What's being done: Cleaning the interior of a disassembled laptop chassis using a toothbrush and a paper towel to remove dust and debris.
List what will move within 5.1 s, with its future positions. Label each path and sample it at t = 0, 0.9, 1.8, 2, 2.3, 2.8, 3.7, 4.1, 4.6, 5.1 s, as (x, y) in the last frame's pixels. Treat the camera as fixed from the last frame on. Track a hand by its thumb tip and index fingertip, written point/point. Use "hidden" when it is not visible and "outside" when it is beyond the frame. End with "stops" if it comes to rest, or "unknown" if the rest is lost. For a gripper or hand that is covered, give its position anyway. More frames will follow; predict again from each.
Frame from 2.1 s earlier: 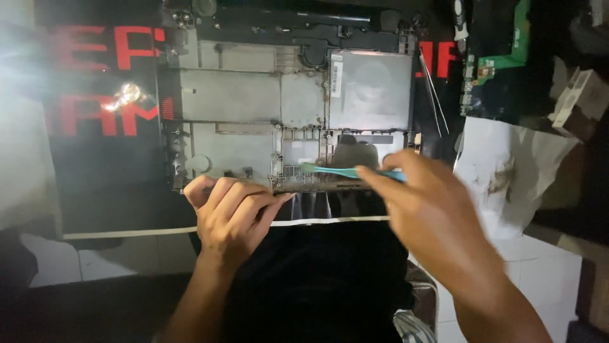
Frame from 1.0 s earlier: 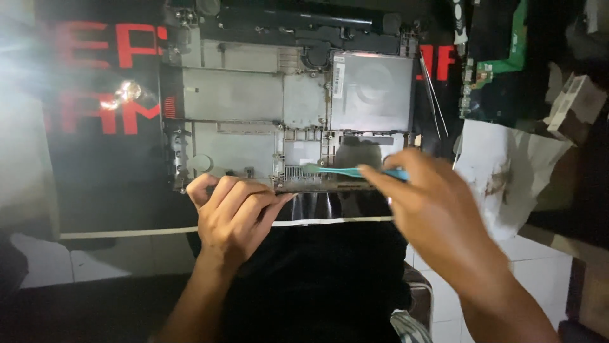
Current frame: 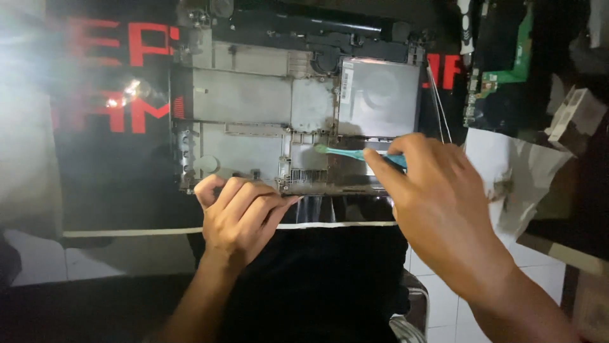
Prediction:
blue toothbrush: (376, 156) (360, 134) (368, 161) (385, 153) (387, 157) (413, 160) (392, 132) (400, 111) (383, 107) (375, 177)
left hand: (292, 191)/(283, 201) (284, 188)/(275, 194) (284, 184)/(273, 189) (284, 185)/(273, 190) (285, 185)/(272, 189) (280, 187)/(271, 194) (284, 179)/(272, 185) (286, 179)/(275, 183) (286, 181)/(275, 186) (291, 184)/(286, 180)
right hand: (404, 180)/(371, 151) (383, 155)/(358, 129) (393, 186)/(369, 158) (414, 175)/(389, 148) (407, 177)/(385, 151) (430, 176)/(412, 153) (420, 159)/(396, 131) (427, 139)/(400, 106) (393, 126)/(379, 95) (370, 190)/(382, 165)

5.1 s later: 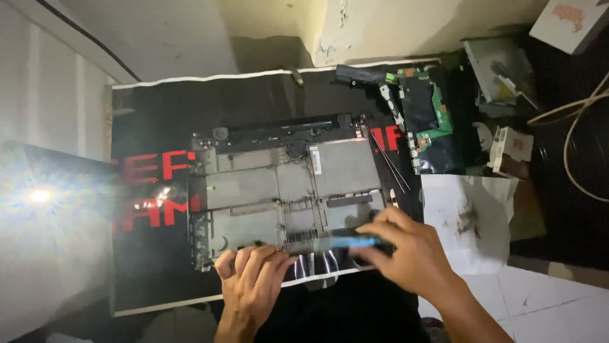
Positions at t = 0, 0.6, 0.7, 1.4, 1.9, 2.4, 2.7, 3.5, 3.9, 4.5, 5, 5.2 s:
blue toothbrush: (354, 241) (353, 261) (352, 255) (360, 206) (353, 209) (370, 210) (374, 211) (366, 218) (413, 212) (424, 217) (414, 209) (407, 214)
left hand: (290, 258)/(285, 254) (278, 252)/(282, 245) (278, 249)/(281, 244) (366, 273)/(356, 271) (247, 159)/(239, 132) (250, 152)/(234, 119) (249, 154)/(232, 118) (247, 151)/(229, 117) (248, 152)/(228, 118) (246, 156)/(229, 118) stops
right hand: (352, 253)/(358, 231) (360, 240)/(349, 225) (361, 236)/(345, 225) (372, 212)/(361, 201) (372, 222)/(355, 207) (391, 222)/(372, 210) (391, 224)/(373, 209) (381, 223)/(369, 218) (432, 223)/(417, 212) (444, 229)/(430, 216) (428, 216)/(412, 206) (421, 229)/(412, 212)

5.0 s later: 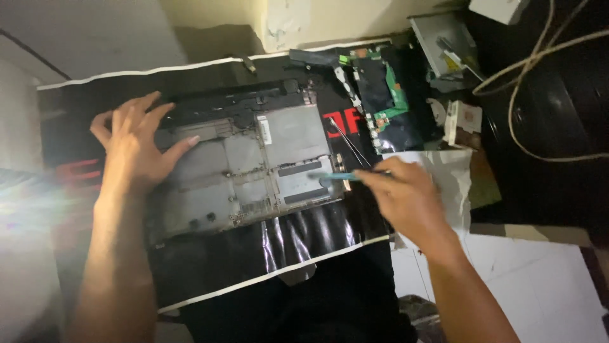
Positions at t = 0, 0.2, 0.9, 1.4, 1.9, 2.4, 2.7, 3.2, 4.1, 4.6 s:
blue toothbrush: (360, 176) (355, 183) (347, 184) (337, 194) (359, 188) (323, 204) (324, 202) (365, 182) (371, 192) (474, 213)
left hand: (195, 143)/(172, 106) (197, 145)/(174, 109) (195, 145)/(172, 109) (197, 145)/(170, 110) (194, 141)/(179, 107) (283, 238)/(269, 210) (282, 245)/(266, 213) (319, 221)/(295, 191) (325, 209)/(313, 187) (454, 185)/(452, 199)
right hand: (373, 182)/(358, 173) (370, 195)/(360, 181) (365, 203)/(355, 185) (356, 208)/(343, 190) (375, 201)/(365, 188) (342, 214)/(327, 201) (342, 210)/(327, 197) (378, 190)/(365, 178) (381, 200)/(371, 187) (483, 229)/(480, 213)

